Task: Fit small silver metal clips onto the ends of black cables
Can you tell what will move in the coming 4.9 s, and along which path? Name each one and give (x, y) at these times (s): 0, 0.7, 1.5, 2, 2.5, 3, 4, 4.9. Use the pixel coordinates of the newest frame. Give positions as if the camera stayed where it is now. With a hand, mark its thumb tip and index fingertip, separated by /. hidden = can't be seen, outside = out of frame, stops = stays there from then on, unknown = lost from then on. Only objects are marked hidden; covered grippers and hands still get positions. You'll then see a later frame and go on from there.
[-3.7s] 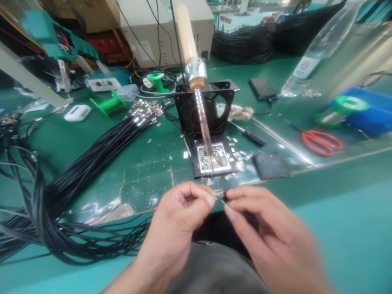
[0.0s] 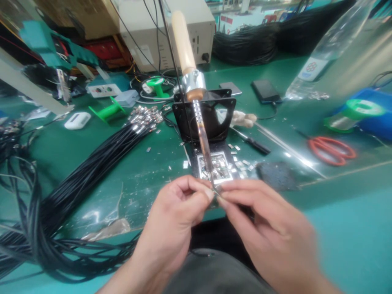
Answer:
black cable with silver metal connector: (216, 191) (217, 191) (216, 192) (216, 191) (217, 192) (216, 201) (223, 236) (224, 239)
left hand: (216, 196)/(208, 204) (215, 196)/(207, 203) (217, 194)/(208, 203) (217, 194)/(207, 201) (217, 193)/(207, 201) (219, 202)/(207, 214) (222, 234)/(223, 241) (220, 241)/(221, 248)
right hand: (227, 198)/(220, 201) (227, 197)/(219, 201) (226, 199)/(220, 202) (227, 197)/(221, 201) (226, 199)/(220, 204) (230, 210)/(223, 217) (233, 226)/(235, 240) (235, 233)/(235, 245)

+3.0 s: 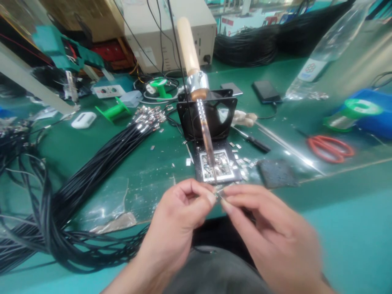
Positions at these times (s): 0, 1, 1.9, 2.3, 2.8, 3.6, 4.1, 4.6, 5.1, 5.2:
black cable with silver metal connector: (218, 194) (225, 226) (227, 230) (227, 228) (228, 225) (225, 224) (224, 226) (227, 227) (223, 206) (221, 202)
left hand: (222, 195)/(210, 206) (224, 225)/(225, 231) (222, 231)/(223, 238) (222, 227)/(224, 237) (213, 229)/(227, 230) (211, 237)/(226, 228) (210, 239)/(227, 242) (216, 227)/(223, 232) (211, 207)/(222, 213) (210, 203)/(220, 207)
right hand: (232, 202)/(225, 208) (235, 217)/(237, 229) (237, 224)/(236, 234) (236, 217)/(236, 229) (238, 219)/(238, 230) (236, 218)/(236, 232) (235, 221)/(236, 235) (241, 226)/(241, 235) (231, 200)/(236, 210) (231, 195)/(234, 204)

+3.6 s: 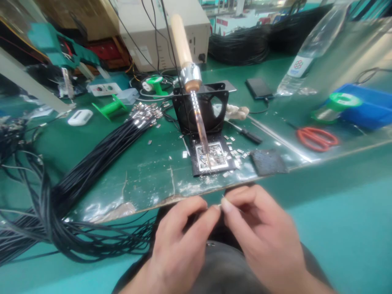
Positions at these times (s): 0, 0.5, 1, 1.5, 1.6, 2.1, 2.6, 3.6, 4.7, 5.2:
black cable with silver metal connector: (219, 207) (217, 208) (219, 208) (216, 190) (214, 187) (210, 175) stops
left hand: (206, 221)/(220, 210) (205, 222)/(220, 222) (210, 210)/(217, 213) (205, 192)/(215, 196) (205, 189)/(214, 191) (202, 178)/(208, 180) (202, 175)/(208, 178) stops
right hand: (228, 200)/(228, 212) (227, 202)/(228, 214) (232, 207)/(232, 212) (223, 184)/(228, 192) (223, 180)/(226, 187) (217, 168)/(220, 173) (217, 165)/(219, 171) stops

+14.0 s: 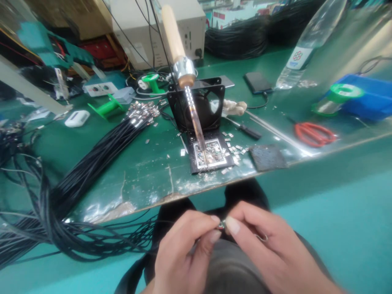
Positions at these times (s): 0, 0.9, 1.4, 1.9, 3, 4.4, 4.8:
left hand: (212, 232)/(223, 228) (213, 225)/(219, 228) (214, 224)/(218, 232) (212, 228)/(221, 234) (218, 235)/(225, 237) (206, 230)/(214, 233) (211, 226)/(216, 240)
right hand: (226, 217)/(236, 246) (225, 216)/(232, 243) (223, 217)/(232, 244) (220, 216)/(237, 244) (216, 223)/(230, 245) (217, 222)/(231, 245) (228, 218)/(226, 228)

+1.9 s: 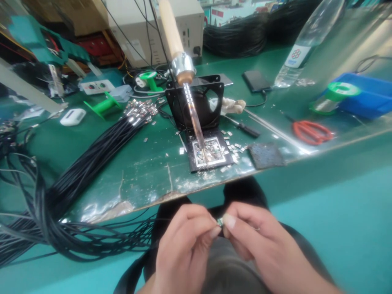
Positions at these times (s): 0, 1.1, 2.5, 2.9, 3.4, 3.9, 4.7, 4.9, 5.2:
black cable with silver metal connector: (220, 222) (216, 228) (216, 226) (220, 229) (219, 240) (219, 242) (216, 221) stops
left hand: (211, 226)/(221, 232) (218, 233)/(225, 235) (206, 228)/(213, 231) (211, 225)/(216, 238) (216, 232)/(218, 249) (216, 236)/(220, 251) (203, 233)/(218, 241) (207, 229)/(218, 239) (215, 226)/(216, 223)
right hand: (219, 215)/(237, 242) (216, 221)/(229, 242) (216, 220)/(230, 243) (228, 216)/(225, 226) (240, 236)/(222, 236) (241, 246)/(232, 248) (226, 212)/(231, 225) (217, 214)/(223, 230) (219, 212)/(223, 230)

